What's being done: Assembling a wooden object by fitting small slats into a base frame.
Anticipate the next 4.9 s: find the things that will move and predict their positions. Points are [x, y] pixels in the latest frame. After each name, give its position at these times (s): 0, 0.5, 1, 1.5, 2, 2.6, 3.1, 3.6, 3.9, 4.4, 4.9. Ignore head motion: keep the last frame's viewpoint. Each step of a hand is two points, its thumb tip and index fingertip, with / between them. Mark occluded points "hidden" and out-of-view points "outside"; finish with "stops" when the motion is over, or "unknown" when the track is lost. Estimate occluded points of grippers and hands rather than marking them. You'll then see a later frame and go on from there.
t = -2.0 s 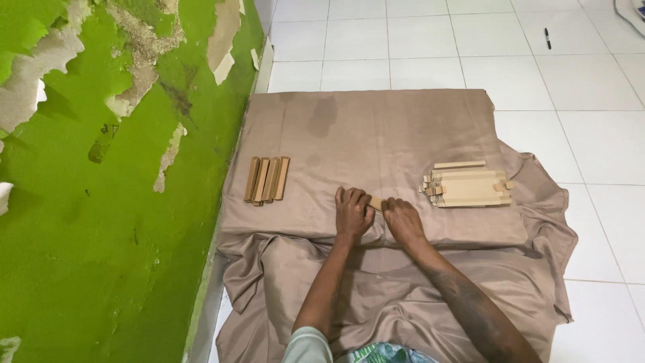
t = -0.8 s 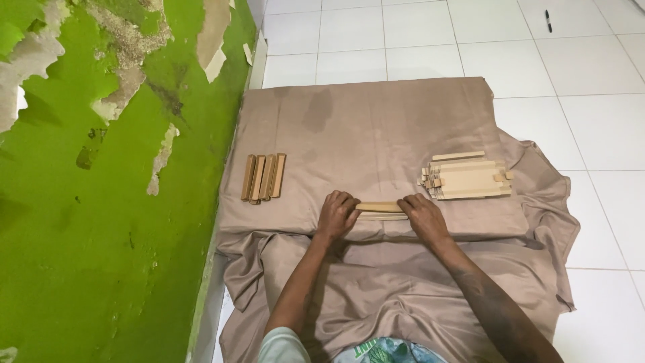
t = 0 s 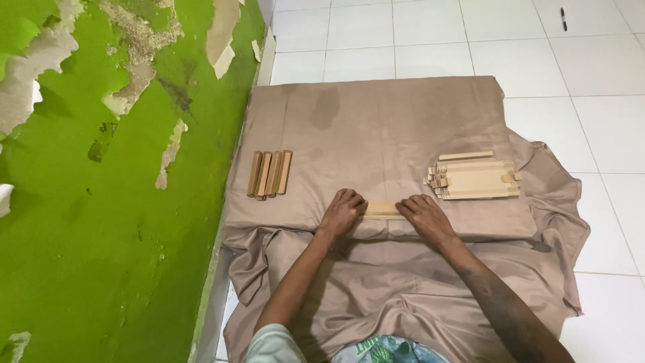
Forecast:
tan foldable cardboard box blank: [381, 210] [382, 207] [390, 208] [387, 204] [376, 191] [375, 194] [376, 193] [377, 194] [378, 195] [378, 195] [376, 203]
left hand: [364, 212]/[363, 210] [364, 209]/[365, 202] [376, 208]/[372, 195] [367, 197]/[366, 198] [367, 201]/[359, 175] [370, 225]/[377, 202] [372, 216]/[376, 179] [371, 214]/[377, 177] [372, 215]/[375, 182] [374, 217]/[374, 181] [370, 194]/[365, 173]
right hand: [405, 213]/[398, 210] [401, 213]/[399, 211] [393, 218]/[399, 193] [399, 206]/[409, 183] [377, 223]/[380, 211] [381, 221]/[383, 212] [383, 216]/[386, 166] [382, 216]/[386, 168] [383, 214]/[383, 173] [382, 219]/[382, 175] [381, 215]/[377, 199]

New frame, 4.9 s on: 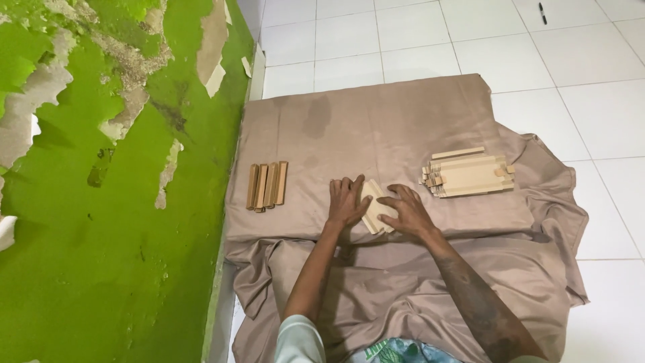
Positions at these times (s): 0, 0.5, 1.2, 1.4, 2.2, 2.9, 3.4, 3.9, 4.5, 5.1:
tan foldable cardboard box blank: [376, 207] [380, 203] [375, 208] [374, 206] [373, 199] stops
left hand: [370, 198]/[363, 177] [367, 193]/[361, 185] [361, 192]/[361, 187] [357, 185]/[356, 185] [349, 192]/[350, 190] [360, 196]/[350, 189] [347, 189]/[345, 192] [364, 194]/[357, 194] [370, 199]/[362, 201] [346, 199]/[348, 194]
right hand: [382, 218]/[377, 202] [391, 229]/[384, 221] [386, 224]/[386, 222] [385, 221]/[386, 219] [391, 200]/[390, 196] [398, 196]/[393, 194] [396, 196]/[392, 193] [390, 198]/[401, 181] [376, 212]/[387, 193] [397, 197]/[398, 195]

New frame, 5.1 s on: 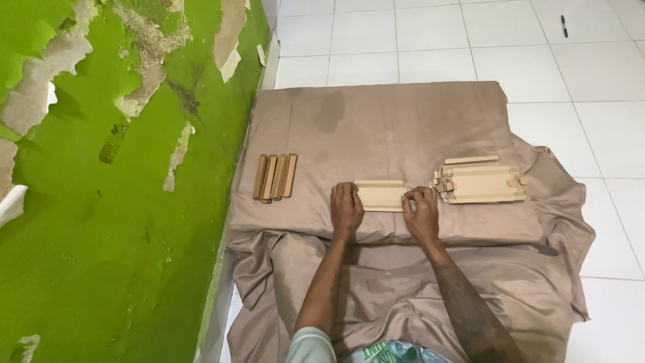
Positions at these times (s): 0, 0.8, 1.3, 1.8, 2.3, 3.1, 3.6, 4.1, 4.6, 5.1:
tan foldable cardboard box blank: [380, 196] [373, 197] [373, 195] [374, 196] [375, 196] [376, 197] [373, 199] [372, 202] stops
left hand: [354, 196]/[356, 192] [350, 210]/[352, 201] [354, 201]/[348, 203] [356, 203]/[355, 200] [371, 209]/[370, 208] [369, 207]/[365, 206] [369, 206]/[362, 203] [366, 207]/[363, 205] [361, 209]/[357, 204] [358, 204]/[357, 198]
right hand: [404, 199]/[406, 197] [394, 218]/[393, 203] [394, 202]/[399, 204] [395, 204]/[394, 200] [388, 211]/[384, 208] [388, 197]/[384, 188] [384, 202]/[382, 199] [380, 198]/[378, 196] [377, 208]/[378, 201] [385, 207]/[379, 202]

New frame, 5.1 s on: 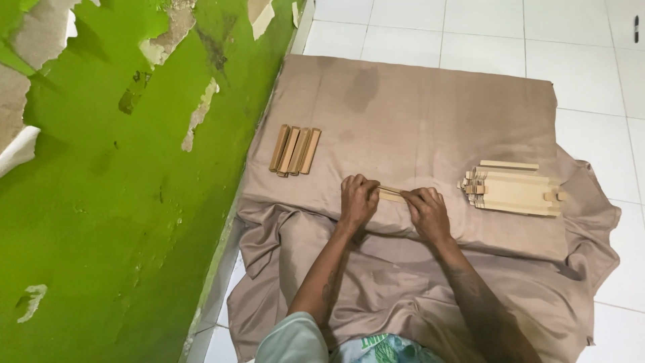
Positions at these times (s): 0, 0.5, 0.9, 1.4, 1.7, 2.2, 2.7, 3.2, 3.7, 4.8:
tan foldable cardboard box blank: [390, 193] [397, 194] [403, 196] [407, 193] [407, 187] [396, 189] [393, 190] [393, 190] [390, 189] [395, 195]
left hand: [379, 191]/[378, 185] [385, 190]/[385, 187] [397, 192]/[395, 190] [404, 198]/[399, 191] [399, 194]/[399, 184] [402, 192]/[402, 185] [402, 193]/[400, 189] [404, 196]/[400, 189] [403, 197]/[399, 190] [395, 178]/[383, 163]
right hand: [406, 200]/[400, 194] [405, 201]/[404, 198] [414, 197]/[416, 188] [415, 196]/[420, 187] [424, 193]/[422, 186] [421, 191]/[421, 181] [416, 194]/[418, 190] [412, 185]/[421, 169] [414, 188]/[426, 175] [417, 193]/[425, 181]

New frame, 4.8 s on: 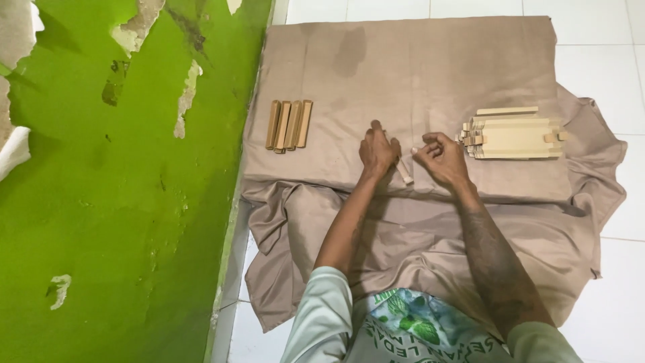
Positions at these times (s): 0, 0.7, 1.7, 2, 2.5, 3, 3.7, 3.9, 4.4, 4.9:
tan foldable cardboard box blank: [395, 158] [398, 154] [411, 157] [413, 156] [407, 152] [406, 153] stops
left hand: [393, 141]/[380, 128] [409, 163]/[395, 147] [408, 164]/[403, 154] [412, 161]/[406, 153] [408, 157]/[400, 151] stops
right hand: [416, 154]/[423, 140] [414, 168]/[416, 157] [425, 161]/[428, 149] [426, 158]/[423, 147] [424, 154]/[426, 149] [424, 149]/[427, 138] [427, 157]/[421, 145] [421, 156]/[420, 147] [416, 156]/[420, 158] [424, 150]/[430, 152]

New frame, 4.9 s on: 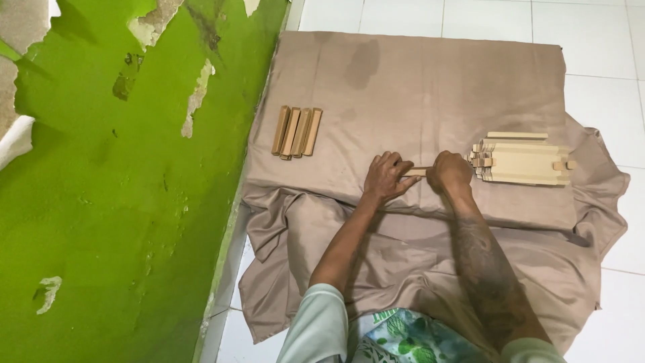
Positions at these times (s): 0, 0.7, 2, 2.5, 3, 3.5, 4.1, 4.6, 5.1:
tan foldable cardboard box blank: [411, 171] [410, 172] [402, 170] [401, 172] [355, 135] [312, 126] stops
left hand: [420, 177]/[411, 167] [418, 178]/[410, 169] [389, 176]/[388, 170] [386, 174]/[385, 170] [343, 151]/[341, 149] [307, 144]/[302, 140] [311, 146]/[303, 140] [415, 161]/[408, 151] [414, 163]/[409, 154]
right hand: [433, 168]/[438, 170] [431, 174]/[433, 166] [415, 183]/[412, 164] [421, 178]/[421, 165] [426, 172]/[432, 156] [426, 167]/[428, 165] [429, 171]/[429, 166] [423, 173]/[425, 168] [494, 172]/[491, 152]

